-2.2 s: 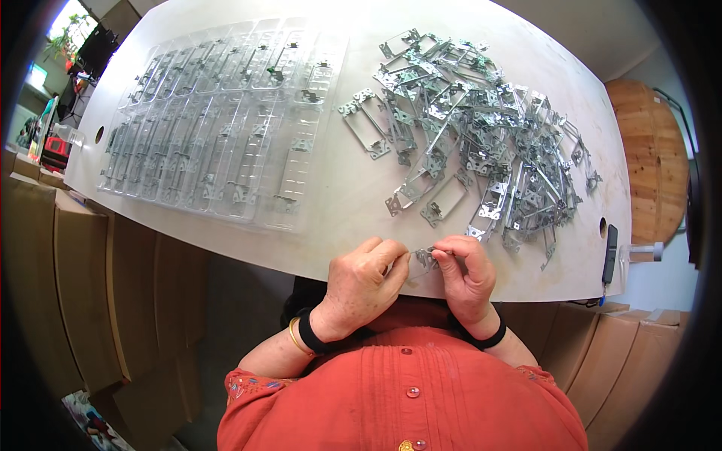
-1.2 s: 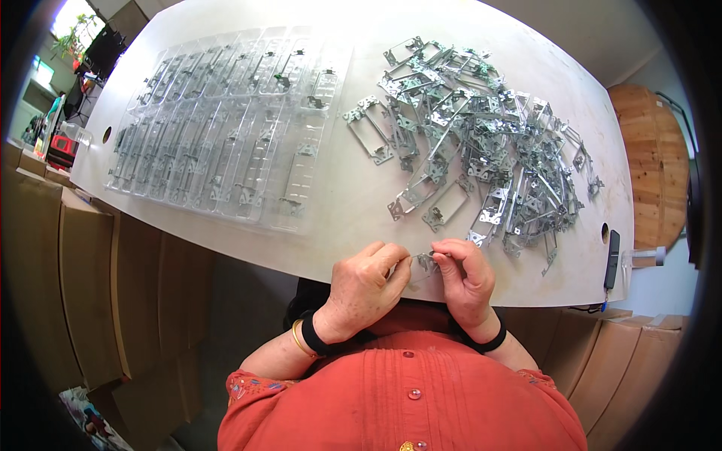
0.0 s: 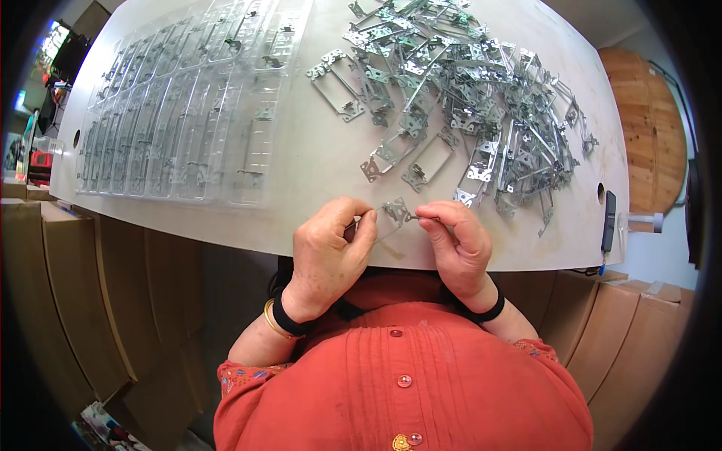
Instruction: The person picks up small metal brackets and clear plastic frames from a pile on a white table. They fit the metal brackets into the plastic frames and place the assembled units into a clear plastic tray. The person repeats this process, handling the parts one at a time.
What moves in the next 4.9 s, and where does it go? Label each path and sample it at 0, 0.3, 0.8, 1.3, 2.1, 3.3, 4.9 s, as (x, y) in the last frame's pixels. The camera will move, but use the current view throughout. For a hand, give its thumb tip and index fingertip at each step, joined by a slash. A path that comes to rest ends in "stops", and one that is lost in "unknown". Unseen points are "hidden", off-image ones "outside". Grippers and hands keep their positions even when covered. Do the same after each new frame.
left hand: (367, 213)/(364, 214) (370, 214)/(367, 214) (369, 215)/(366, 214) (370, 215)/(367, 215) (369, 215)/(366, 216) (371, 216)/(367, 216) (367, 236)/(365, 225)
right hand: (420, 221)/(422, 209) (417, 222)/(421, 211) (416, 222)/(420, 213) (416, 222)/(420, 213) (411, 225)/(420, 218) (414, 226)/(425, 219) (433, 220)/(436, 213)

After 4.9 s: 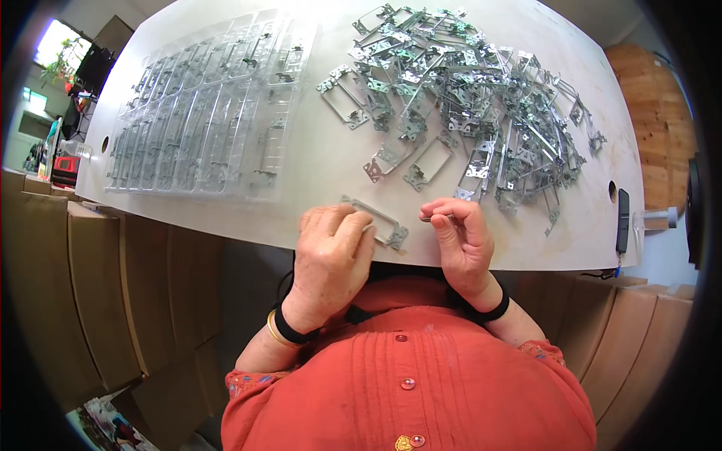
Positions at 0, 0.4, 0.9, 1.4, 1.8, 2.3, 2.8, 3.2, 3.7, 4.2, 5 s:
rectangular metal bracket: (376, 221) (370, 214) (337, 203) (182, 91) (195, 54) (210, 55) (215, 60) hidden hidden hidden hidden
left hand: (372, 233)/(368, 222) (396, 240)/(385, 239) (341, 219)/(333, 219) (176, 84)/(179, 90) (189, 52)/(192, 55) (198, 57)/(203, 55) (202, 63)/(208, 61) (201, 64)/(205, 63) (204, 67)/(205, 69) (209, 70)/(217, 72) (210, 72)/(216, 71)
right hand: (433, 217)/(437, 211) (436, 217)/(437, 211) (437, 218)/(437, 214) (427, 215)/(426, 213) (423, 213)/(424, 211) stops

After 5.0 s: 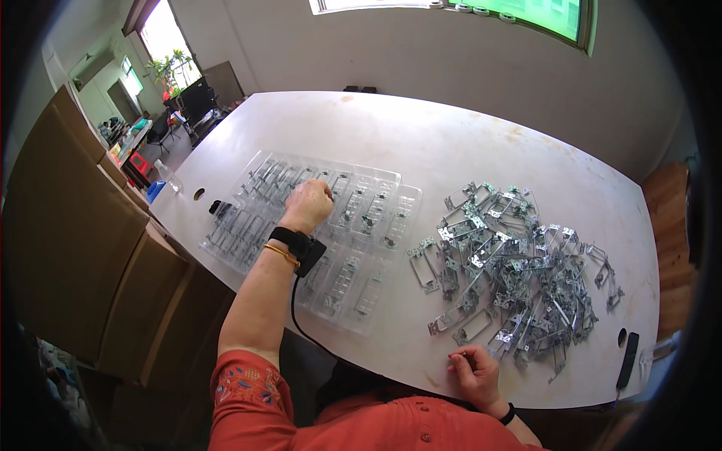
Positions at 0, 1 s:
left hand: (323, 198)/(328, 198) (444, 359)/(450, 334)

